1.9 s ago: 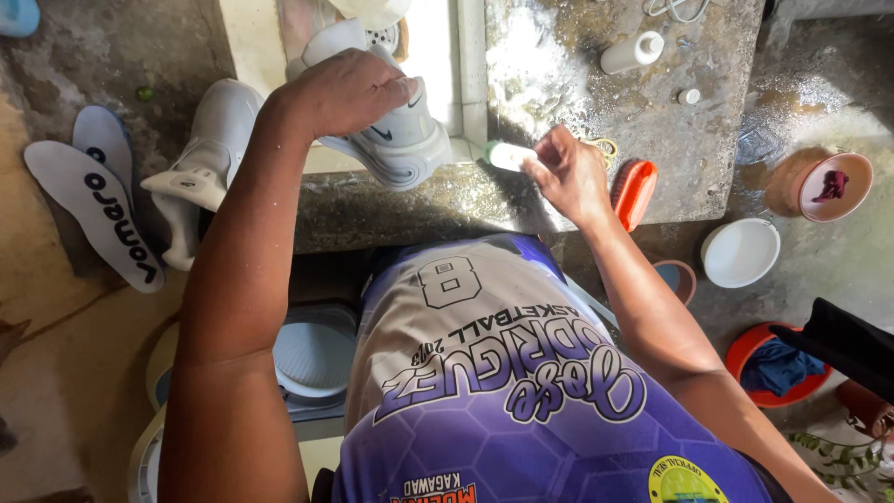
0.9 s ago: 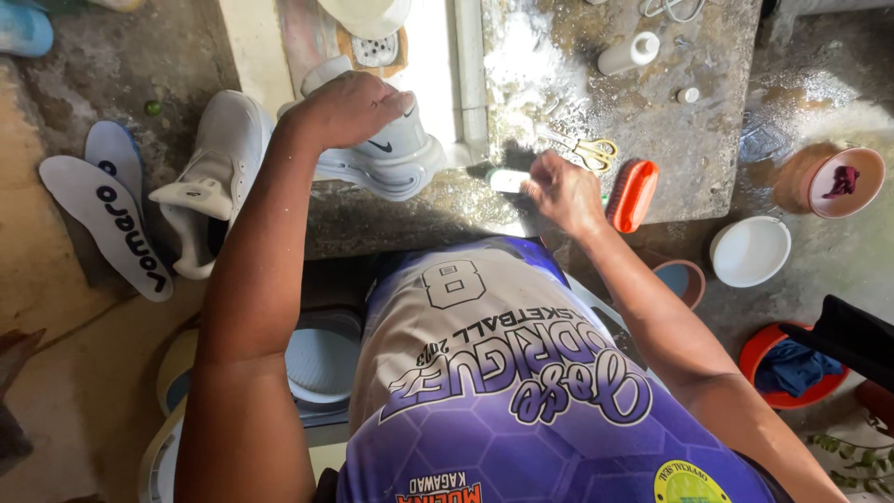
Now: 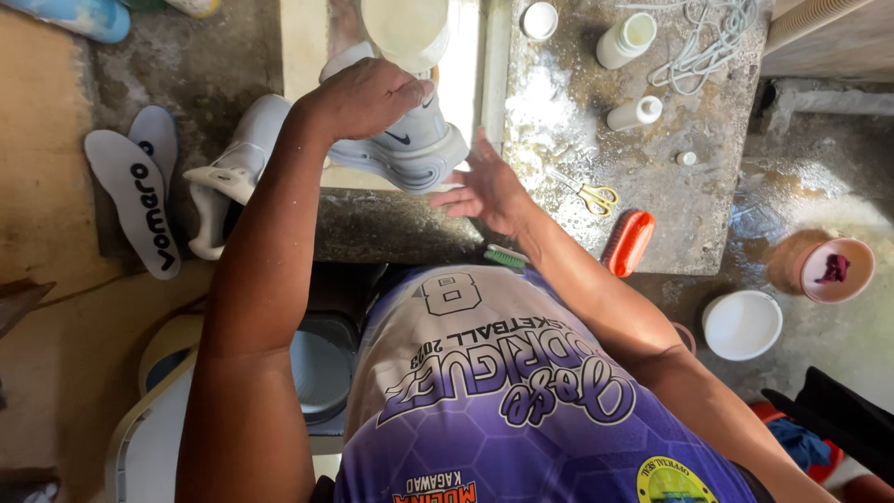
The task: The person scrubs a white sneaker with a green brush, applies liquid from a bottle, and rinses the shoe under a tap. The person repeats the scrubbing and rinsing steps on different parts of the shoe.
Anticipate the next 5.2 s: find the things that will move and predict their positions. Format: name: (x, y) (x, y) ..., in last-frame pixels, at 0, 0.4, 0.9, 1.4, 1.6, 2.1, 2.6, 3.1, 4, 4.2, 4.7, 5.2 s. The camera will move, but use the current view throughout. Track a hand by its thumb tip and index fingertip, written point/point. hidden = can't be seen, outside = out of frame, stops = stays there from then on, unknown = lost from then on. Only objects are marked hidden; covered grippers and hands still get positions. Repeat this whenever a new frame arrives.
white Nike sneaker: (395, 136) (388, 157) (396, 151) (420, 146) (430, 143) (438, 145) (449, 145) (464, 147) (464, 151) (463, 151) (463, 151) (453, 227)
slim white plastic bottle: (634, 113) (634, 113) (625, 116) (565, 64) (554, 46) (540, 45) (547, 43) (548, 37) (501, 15) (487, 10) (517, 21) (614, 149)
left hand: (422, 89)/(386, 116) (407, 100)/(392, 125) (423, 103)/(400, 133) (458, 79)/(417, 113) (469, 76)/(428, 113) (484, 81)/(452, 114) (491, 88)/(467, 117) (483, 89)/(487, 104) (470, 123)/(498, 81) (471, 129)/(494, 84) (472, 133)/(488, 127) (419, 301)/(435, 261)
right hand: (486, 136)/(450, 155) (588, 177)/(630, 154) (600, 118)/(628, 95) (568, 80)/(556, 36) (597, 72)/(552, 50) (601, 81)/(561, 55) (603, 86)/(635, 25) (622, 95)/(656, 31) (607, 85)/(646, 21) (607, 84)/(645, 22) (601, 97)/(631, 16) (603, 166)/(630, 149)

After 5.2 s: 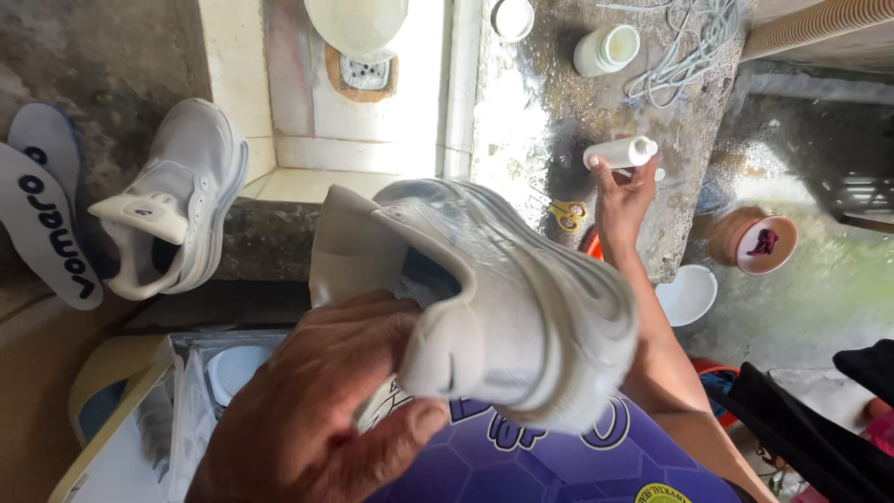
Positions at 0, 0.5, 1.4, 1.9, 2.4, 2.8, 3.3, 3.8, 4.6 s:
white Nike sneaker: (482, 300) (354, 228) (347, 241) (330, 247) (343, 231) (379, 243) (385, 242) (376, 250) (394, 232)
green and white scrub brush: (514, 264) (514, 264) (465, 254) (308, 49) (341, 10) (400, 174) (441, 211) (394, 228) (508, 174)
slim white plastic bottle: (619, 154) (603, 127) stops
left hand: (452, 401)/(461, 339) (371, 273)/(343, 214) (360, 252)/(331, 210) (320, 231)/(335, 218) (336, 195)/(351, 214) (414, 169)/(385, 214) (428, 159)/(420, 197) stops
right hand: (591, 153)/(620, 136) (580, 171)/(597, 172) (505, 267)/(508, 250) (440, 82)/(424, 54) (449, 14)/(466, 44) (450, 185)/(459, 185) (438, 209)/(469, 191) (433, 222)/(456, 205) (475, 183)/(487, 178)

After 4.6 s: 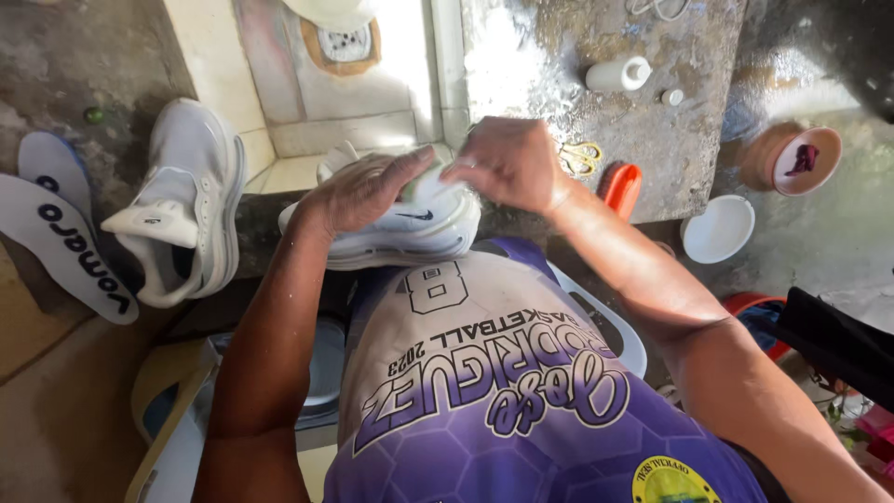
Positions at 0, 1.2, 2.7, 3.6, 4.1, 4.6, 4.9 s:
white Nike sneaker: (391, 221) (359, 208) (377, 214) (360, 150) (350, 152) (345, 153) (362, 147)
green and white scrub brush: (461, 170) (395, 46) (454, 174) (495, 124) (453, 65) outside (451, 105)
left hand: (414, 143)/(422, 184) (359, 144)/(346, 186) (413, 138)/(381, 185) (370, 183)/(370, 132) (342, 143)/(367, 127) (323, 59)/(365, 134) (341, 46)/(387, 116)
right hand: (470, 161)/(483, 154) (397, 40)/(431, 27) (448, 194)/(479, 163) (483, 105)/(495, 124) unknown

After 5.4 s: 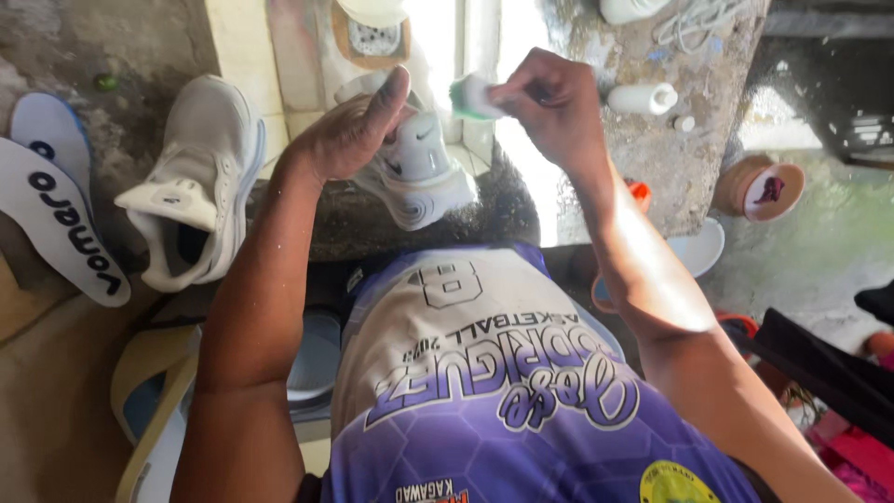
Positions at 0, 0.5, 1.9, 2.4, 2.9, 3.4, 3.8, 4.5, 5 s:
white Nike sneaker: (412, 161) (401, 173) (401, 179) (389, 175) (422, 157) (424, 157) (416, 159) (407, 153) (377, 141)
green and white scrub brush: (510, 98) (455, 135) (501, 149) (493, 143) (532, 165) (538, 161) (532, 165) (530, 165) (451, 4)
left hand: (391, 80)/(409, 148) (352, 105)/(398, 134) (442, 120)/(421, 145) (438, 116)/(412, 135) (430, 173)/(425, 145) (424, 178)/(424, 144) (418, 138)/(413, 143) (410, 152)/(412, 142) (360, 77)/(369, 127)
right hand: (484, 99)/(495, 105) (454, 135)/(468, 131) (473, 161)/(512, 142) (488, 144)/(515, 137) (522, 156)/(524, 167) (531, 154)/(531, 167) (523, 158)/(524, 173) (523, 158)/(524, 174) (484, 4)/(503, 21)

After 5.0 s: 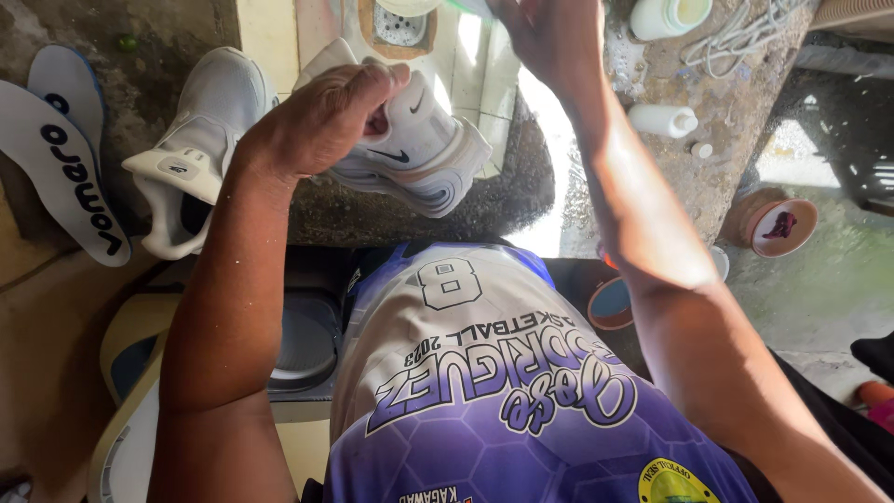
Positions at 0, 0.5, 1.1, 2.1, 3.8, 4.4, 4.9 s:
white Nike sneaker: (405, 137) (407, 116) (419, 156) (429, 150) (378, 118) (412, 82) (432, 61)
green and white scrub brush: (486, 7) (493, 48) (504, 110) (483, 145) outside (370, 18) (370, 18)
left hand: (397, 72)/(398, 122) (414, 60)/(412, 102) (441, 72)/(444, 117) (425, 71)/(429, 118) (299, 41)/(366, 78) (371, 11)/(391, 39) outside
right hand: (520, 11)/(536, 29) (492, 4)/(513, 12) (477, 112)/(520, 93) (481, 134)/(511, 127) outside (492, 93)/(510, 25) (452, 35)/outside

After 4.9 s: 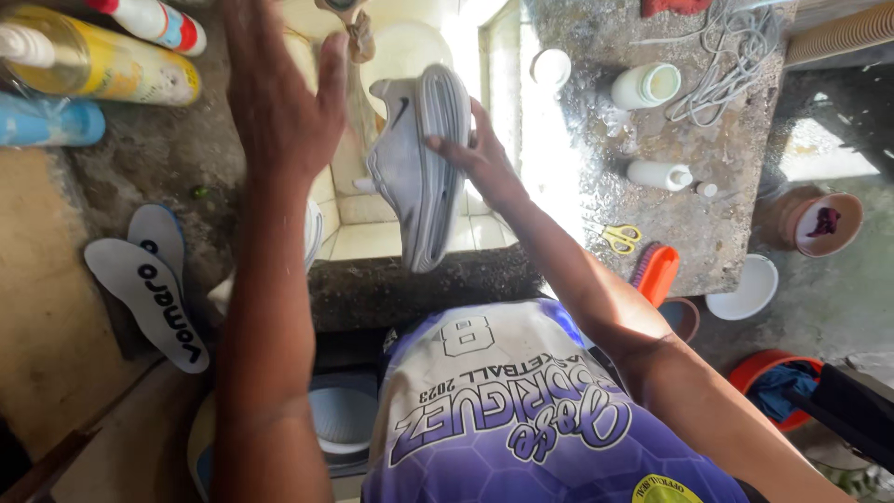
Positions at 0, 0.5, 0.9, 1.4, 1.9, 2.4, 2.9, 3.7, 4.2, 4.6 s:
white Nike sneaker: (422, 165) (416, 138) (398, 138) (437, 139) (446, 144) (437, 132) (437, 129) (437, 124) (421, 135) (422, 139)
beige tap handle: (339, 3) outside outside stops
left hand: (340, 47)/(289, 18) (352, 21)/outside (373, 42)/(382, 61) (385, 76)/(377, 59) (400, 69)/(397, 80) (396, 68)/(391, 51) (387, 66)/(384, 55) (363, 61)/(366, 66) (381, 48)/(403, 78) (376, 52)/(396, 67)
right hand: (430, 149)/(465, 97) (416, 92)/(470, 73) (387, 91)/(446, 56) (420, 78)/(451, 52) (435, 72)/(441, 73) (434, 51)/(440, 68) (429, 51)/(440, 74) (433, 42)/(433, 62) (413, 76)/(439, 44) (411, 85)/(433, 50)

